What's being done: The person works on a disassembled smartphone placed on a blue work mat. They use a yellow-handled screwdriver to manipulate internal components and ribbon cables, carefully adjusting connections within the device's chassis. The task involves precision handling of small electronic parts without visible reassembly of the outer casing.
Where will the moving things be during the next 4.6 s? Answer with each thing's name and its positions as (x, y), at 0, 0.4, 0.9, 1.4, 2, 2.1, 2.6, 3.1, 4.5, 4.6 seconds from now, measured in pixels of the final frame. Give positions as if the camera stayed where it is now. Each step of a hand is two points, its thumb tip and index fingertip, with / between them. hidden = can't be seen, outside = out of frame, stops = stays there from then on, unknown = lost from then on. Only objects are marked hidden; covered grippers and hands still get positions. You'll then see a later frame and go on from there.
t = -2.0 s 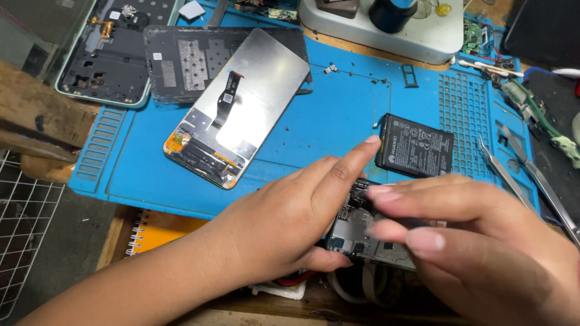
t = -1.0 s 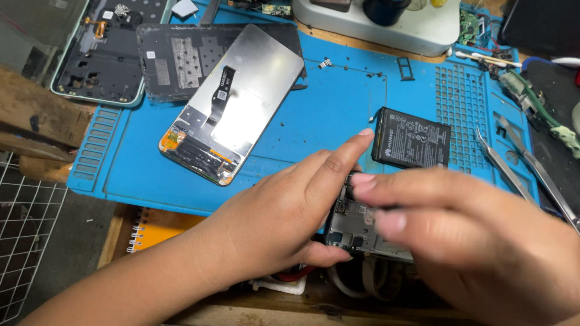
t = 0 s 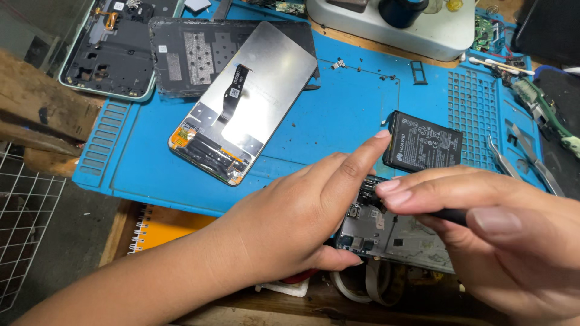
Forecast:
black screwdriver with yellow cap: (451, 216) (444, 231) (423, 205) (442, 216) (518, 200) (510, 192) (494, 192) (499, 189) (495, 218) (498, 226)
open smartphone chassis: (403, 234) (402, 234) (403, 234) (404, 232) (425, 223) (422, 225) (416, 226) (417, 225) (428, 229) (427, 233)
small metal bracket: (370, 190) (370, 190) (370, 190) (370, 190) (449, 213) (439, 218) (414, 222) (424, 220) (411, 236) (411, 239)
left hand: (351, 271)/(379, 132) (355, 269)/(380, 132) (355, 270)/(381, 133) (357, 268)/(382, 129) (356, 269)/(387, 134) (360, 270)/(384, 127) (356, 272)/(385, 125) (357, 272)/(380, 127) (384, 249)/(381, 229) (383, 250)/(381, 231)
right hand: (433, 216)/(457, 199) (453, 265)/(429, 232) (427, 229)/(423, 212) (419, 217)/(432, 197) (530, 205)/(521, 194) (506, 199)/(513, 182) (480, 199)/(529, 152) (491, 199)/(525, 158) (472, 218)/(480, 205) (475, 225)/(486, 211)

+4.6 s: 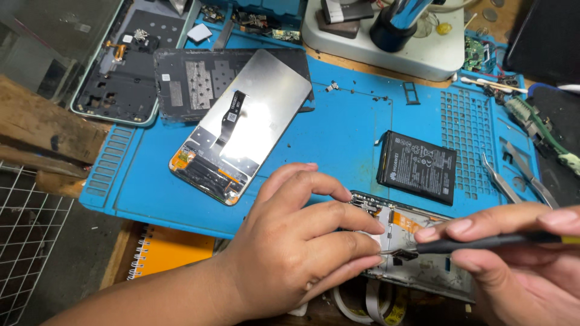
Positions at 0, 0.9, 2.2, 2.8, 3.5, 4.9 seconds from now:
black screwdriver with yellow cap: (489, 242) (569, 190) (456, 137) (431, 234) (454, 233) (439, 235)
small metal bracket: (404, 255) hidden hidden (394, 227) (402, 233) (387, 230)
left hand: (374, 266)/(371, 247) (366, 248)/(353, 230) (352, 223)/(338, 211) (358, 246)/(353, 231) (356, 238)/(340, 224) (356, 226)/(344, 212)
right hand: (467, 241)/(478, 227) (552, 187)/(543, 169) (423, 152)/(410, 136) (415, 244)/(401, 216) (441, 232)/(413, 215) (413, 241)/(402, 224)

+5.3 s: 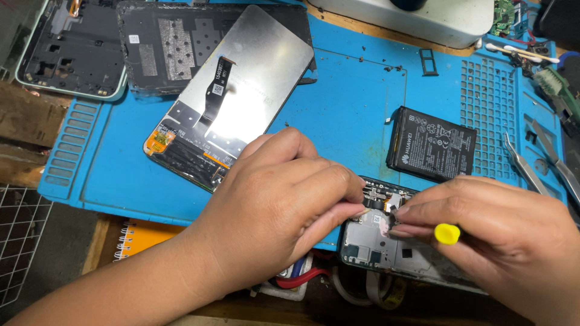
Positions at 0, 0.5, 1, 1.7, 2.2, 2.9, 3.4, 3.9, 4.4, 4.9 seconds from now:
black screwdriver with yellow cap: (444, 233) (455, 257) (458, 266) (472, 263) (473, 265) (513, 262) (435, 229) (430, 240) (447, 225) (406, 225)
small metal bracket: (391, 218) (397, 220) (400, 217) (398, 224) (395, 234) (417, 230) (387, 221) (383, 218) (388, 205) (371, 208)
left hand: (359, 218)/(347, 202) (368, 222)/(354, 209) (363, 221)/(353, 206) (366, 224)/(356, 209) (381, 245)/(370, 230) (389, 241)/(376, 230) (355, 219)/(359, 206) (363, 217)/(348, 209) (359, 220)/(353, 209) (359, 221)/(350, 207)
right hand: (419, 238)/(409, 215) (413, 247)/(408, 219) (445, 255)/(417, 213) (429, 246)/(416, 222) (416, 252)/(409, 219) (426, 237)/(435, 213) (427, 234)/(404, 214) (416, 241)/(396, 212) (431, 229)/(407, 200) (404, 234)/(377, 203)

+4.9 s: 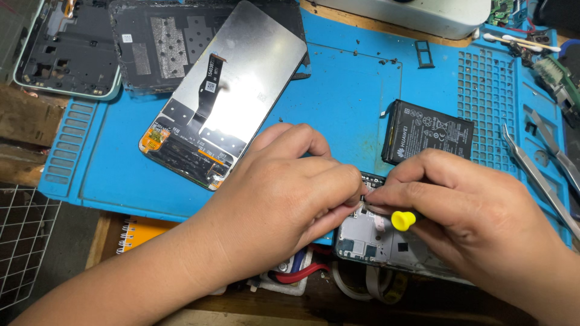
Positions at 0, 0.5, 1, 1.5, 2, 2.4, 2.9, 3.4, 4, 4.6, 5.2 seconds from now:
black screwdriver with yellow cap: (401, 219) (424, 251) (403, 258) (406, 254) (451, 236) (416, 239) (406, 239) (419, 233) (409, 226) (395, 229) (420, 255)
open smartphone chassis: (403, 237) (394, 233) (378, 234) (381, 231) (409, 237) (397, 236) (386, 238) (391, 236) (398, 242) (402, 249) (396, 246)
small metal bracket: (364, 203) (369, 200) (364, 205) (368, 205) (373, 205) (370, 205) (367, 207) (367, 205) (365, 215) (360, 229) (355, 246)
left hand: (352, 215)/(341, 201) (350, 213)/(343, 199) (352, 217)/(341, 203) (352, 216)/(344, 202) (356, 222)/(347, 205) (353, 221)/(344, 204) (354, 219)/(342, 204) (354, 217)/(345, 205) (351, 220)/(344, 205) (350, 209)/(336, 197) (347, 202)/(334, 190)
right hand: (400, 229)/(372, 198) (399, 236)/(389, 201) (402, 257)/(377, 211) (415, 251)/(375, 210) (422, 225)/(404, 196) (407, 236)/(383, 203) (382, 239)/(379, 212) (401, 235)/(383, 205) (399, 242)/(375, 213) (400, 238)/(367, 218) (419, 245)/(374, 221)

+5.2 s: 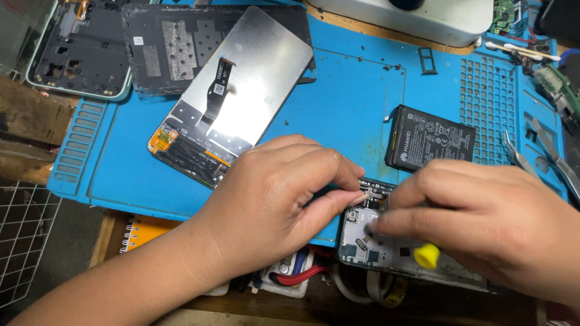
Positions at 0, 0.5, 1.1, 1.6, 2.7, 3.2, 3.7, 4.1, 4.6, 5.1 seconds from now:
black screwdriver with yellow cap: (427, 254) (387, 242) (416, 255) (401, 236) (465, 142) (490, 191) (492, 215) (486, 275) (481, 302) (466, 288)
open smartphone chassis: (403, 245) (401, 250) (383, 229) (385, 240) (435, 247) (431, 250) (430, 252) (430, 252) (430, 252) (405, 242)
small metal bracket: (362, 245) (362, 245) (362, 245) hidden (396, 164) (398, 206) (399, 226) (393, 221) (401, 230) (402, 222)
left hand: (356, 201)/(343, 188) (355, 201)/(344, 186) (353, 202)/(341, 187) (354, 201)/(342, 185) (379, 237)/(383, 192) (382, 243)/(380, 204) (380, 240)/(373, 229) (382, 241)/(373, 232) (384, 230)/(379, 233) (363, 225)/(361, 197)
right hand: (425, 245)/(381, 220) (408, 249)/(371, 232) (401, 266)/(387, 236) (398, 243)/(374, 224) (423, 159)/(405, 146) (429, 207)/(411, 181) (430, 218)/(404, 191) (440, 237)/(405, 208) (424, 254)/(403, 218) (428, 246)/(413, 214)

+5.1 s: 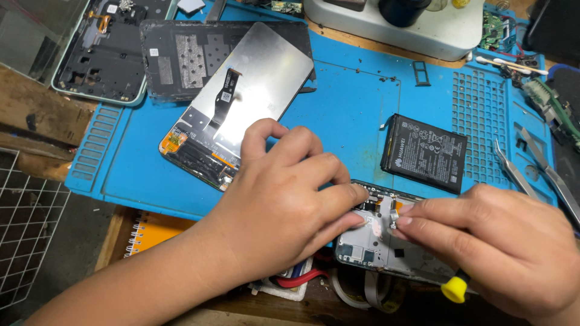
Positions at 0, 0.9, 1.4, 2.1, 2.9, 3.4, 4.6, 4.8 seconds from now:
black screwdriver with yellow cap: (457, 285) (444, 292) (429, 287) (462, 247) (423, 275) (416, 264) (417, 220) (412, 220)
open smartphone chassis: (399, 241) (388, 241) (385, 244) (404, 246) (383, 239) (373, 241) (382, 236) (382, 232)
small metal bracket: (394, 220) (379, 222) (358, 216) (355, 201) (354, 205) (347, 205) (348, 201) (347, 200)
left hand: (358, 224)/(357, 197) (350, 220)/(349, 197) (351, 220)/(350, 201) (354, 218)/(357, 196) (350, 209)/(349, 192) (341, 211)/(353, 200) (343, 212)/(341, 191) (342, 212)/(340, 190)
right hand: (422, 246)/(406, 215) (409, 256)/(388, 225) (406, 256)/(381, 216) (397, 224)/(387, 197) (381, 236)/(376, 207) (375, 235)/(372, 210) (381, 223)/(375, 204) (378, 219)/(371, 200)

